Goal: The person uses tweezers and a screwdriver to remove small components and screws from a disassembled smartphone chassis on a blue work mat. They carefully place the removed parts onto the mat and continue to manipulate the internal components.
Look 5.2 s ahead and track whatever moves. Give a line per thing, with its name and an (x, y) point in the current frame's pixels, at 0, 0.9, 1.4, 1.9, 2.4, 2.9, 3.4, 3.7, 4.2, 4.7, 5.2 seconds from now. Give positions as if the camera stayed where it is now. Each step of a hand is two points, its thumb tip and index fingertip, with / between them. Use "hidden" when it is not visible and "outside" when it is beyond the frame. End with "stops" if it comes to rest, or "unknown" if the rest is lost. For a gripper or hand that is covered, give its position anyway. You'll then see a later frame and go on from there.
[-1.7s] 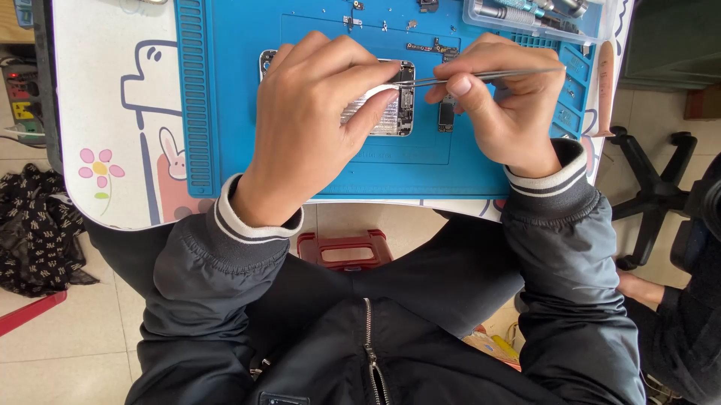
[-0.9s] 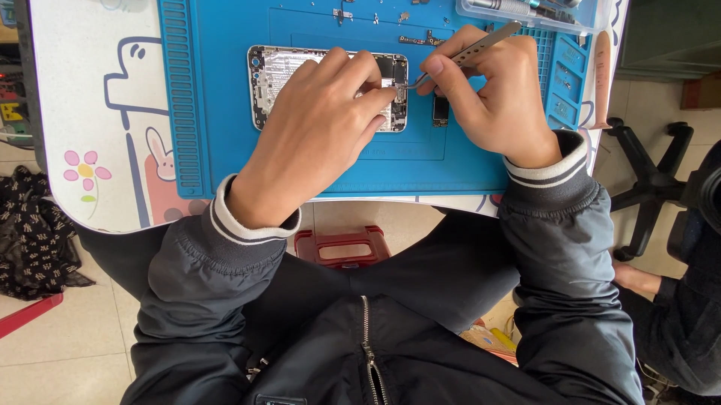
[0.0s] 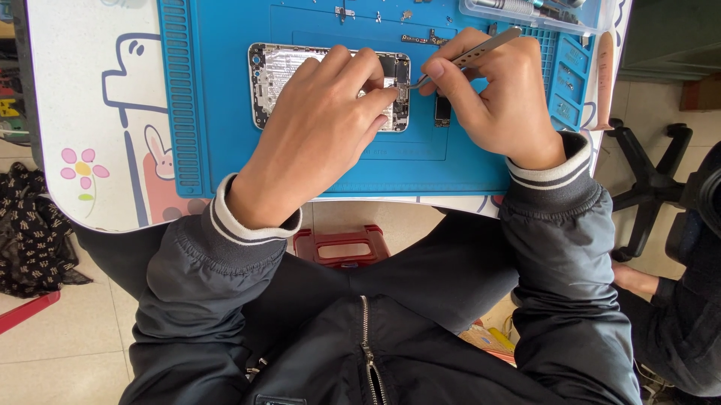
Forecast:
curved metal tweezers: (465, 56) (466, 56) (467, 54) (465, 56) (467, 54) (475, 51) (475, 52) (468, 56) (483, 51) (590, 55) (551, 123)
left hand: (378, 103)/(382, 99) (380, 110)/(390, 85) (380, 106)/(381, 97) (381, 108)/(388, 87) (382, 106)/(392, 88) (382, 103)/(396, 83) (382, 109)/(391, 79) (383, 108)/(389, 83) (383, 108)/(390, 82) (380, 104)/(389, 90) (384, 101)/(376, 103)
right hand: (432, 59)/(422, 87) (434, 59)/(426, 90) (433, 57)/(429, 93) (433, 58)/(426, 91) (433, 57)/(426, 88) (443, 50)/(436, 90) (441, 50)/(436, 91) (436, 57)/(426, 88) (453, 46)/(440, 71) (600, 63)/(571, 51) (549, 121)/(543, 100)

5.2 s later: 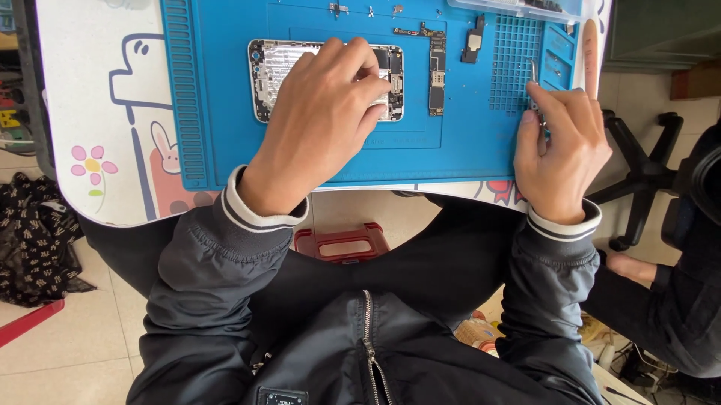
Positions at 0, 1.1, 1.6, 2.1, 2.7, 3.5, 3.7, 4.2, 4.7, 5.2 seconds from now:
curved metal tweezers: (537, 107) (532, 73) stops
gray precision screwdriver: hidden hidden outside (504, 10) (448, 46) (439, 52) (431, 60) stops
right hand: (537, 108)/(530, 88) outside outside (486, 11)/(480, 7) (434, 58)/(426, 45) (419, 62)/(424, 47) (406, 69)/(416, 55) (409, 62)/(423, 35) (430, 53)/(420, 24) (425, 50)/(419, 22)

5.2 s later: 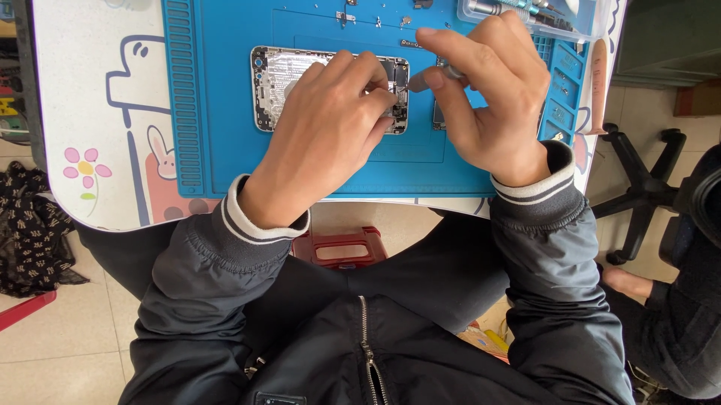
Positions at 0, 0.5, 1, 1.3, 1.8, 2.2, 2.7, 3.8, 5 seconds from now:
curved metal tweezers: (544, 93) (544, 93) (544, 93) (544, 93) (544, 93) (544, 93) (544, 93) (544, 93) (539, 120)
gray precision screwdriver: (437, 74) (441, 70) (439, 69) (443, 69) (439, 70) (441, 69) outside outside hidden
left hand: (388, 113)/(379, 107) (386, 111)/(375, 110) (389, 114)/(376, 111) (386, 108)/(373, 112) (387, 112)/(379, 102) (389, 111)/(384, 102) (387, 107)/(397, 91) (387, 110)/(390, 111) (389, 110)/(387, 110)
right hand: (435, 65)/(430, 36) (444, 55)/(439, 31) (443, 60)/(437, 21) (445, 50)/(438, 37) (443, 52)/(433, 36) (444, 58)/(432, 41) outside (571, 2)/(567, 3) (540, 118)/(543, 106)

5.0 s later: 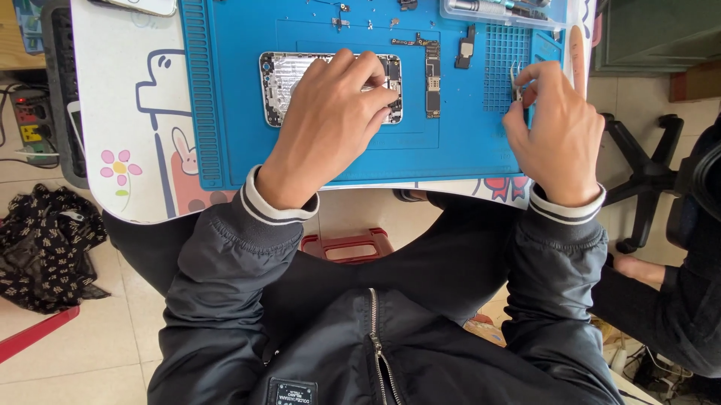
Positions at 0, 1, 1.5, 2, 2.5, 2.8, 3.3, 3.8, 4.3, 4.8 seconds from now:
curved metal tweezers: (518, 97) (512, 145) (413, 160) (408, 163) (449, 148) (512, 86) (490, 80) (529, 87) (492, 114) (489, 113)
left hand: (384, 102)/(382, 102) (382, 99)/(380, 96) (378, 98)/(374, 99) (381, 101)/(379, 98) (383, 93)/(381, 101) (400, 78)/(400, 88) (409, 87)/(409, 95) (415, 86)/(406, 91) (413, 78)/(408, 86) (412, 80)/(412, 85)
right hand: (523, 101)/(525, 88) (502, 139)/(495, 125) (388, 158)/(389, 156) (382, 158)/(381, 162) (428, 142)/(422, 142) (479, 76)/(470, 97) (465, 71)/(454, 86) (513, 83)/(497, 83) (456, 107)/(462, 99) (449, 105)/(456, 98)

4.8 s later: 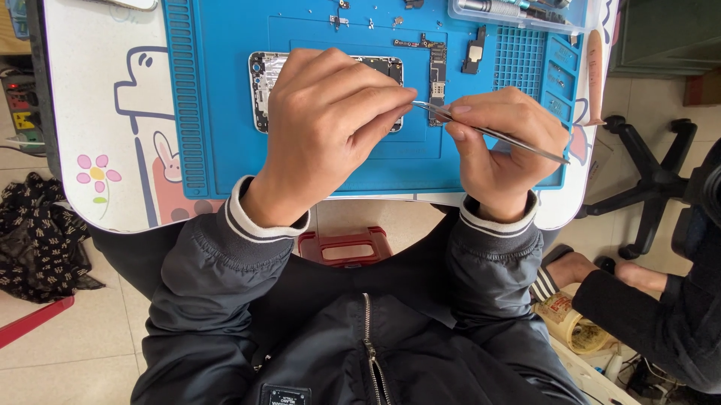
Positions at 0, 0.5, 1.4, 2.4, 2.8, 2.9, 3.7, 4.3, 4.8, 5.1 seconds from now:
curved metal tweezers: (493, 133) (491, 125) (498, 116) (497, 106) (472, 90) (465, 90) (452, 95) stops
left hand: (410, 92)/(410, 97) (408, 90)/(409, 91) (406, 95)/(407, 100) (402, 95)/(405, 109) (378, 88)/(387, 91) (378, 92)/(386, 93) (375, 94)/(376, 101) (375, 92)/(379, 95) (375, 88)/(374, 97) (373, 89)/(372, 100)
right hand: (450, 121)/(458, 112) (451, 113)/(453, 107) (462, 108)/(463, 105) (461, 97)/(453, 99) (441, 82)/(431, 100) (436, 84)/(423, 105) (426, 88)/(416, 106) stops

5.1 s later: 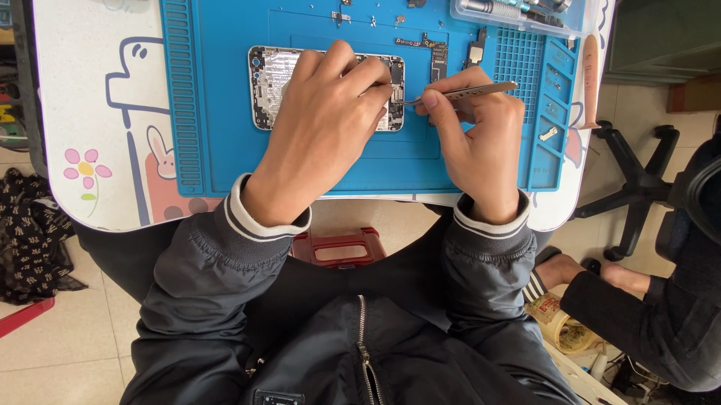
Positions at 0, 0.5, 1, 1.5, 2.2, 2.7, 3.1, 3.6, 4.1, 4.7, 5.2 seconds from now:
curved metal tweezers: (456, 94) (471, 93) (543, 139) (530, 159) (525, 154) (525, 154) (525, 154) hidden hidden hidden hidden
gray precision screwdriver: hidden hidden hidden outside outside outside outside (460, 73) (455, 78) (449, 79) (445, 81)
left hand: (376, 88)/(375, 99) (377, 92)/(379, 96) (375, 89)/(380, 96) (377, 90)/(382, 97) (380, 93)/(386, 92) stops
right hand: (430, 89)/(421, 109) (442, 86)/(434, 98) (552, 143)/(537, 119) (522, 158)/(524, 131) (567, 38)/(559, 32) unknown

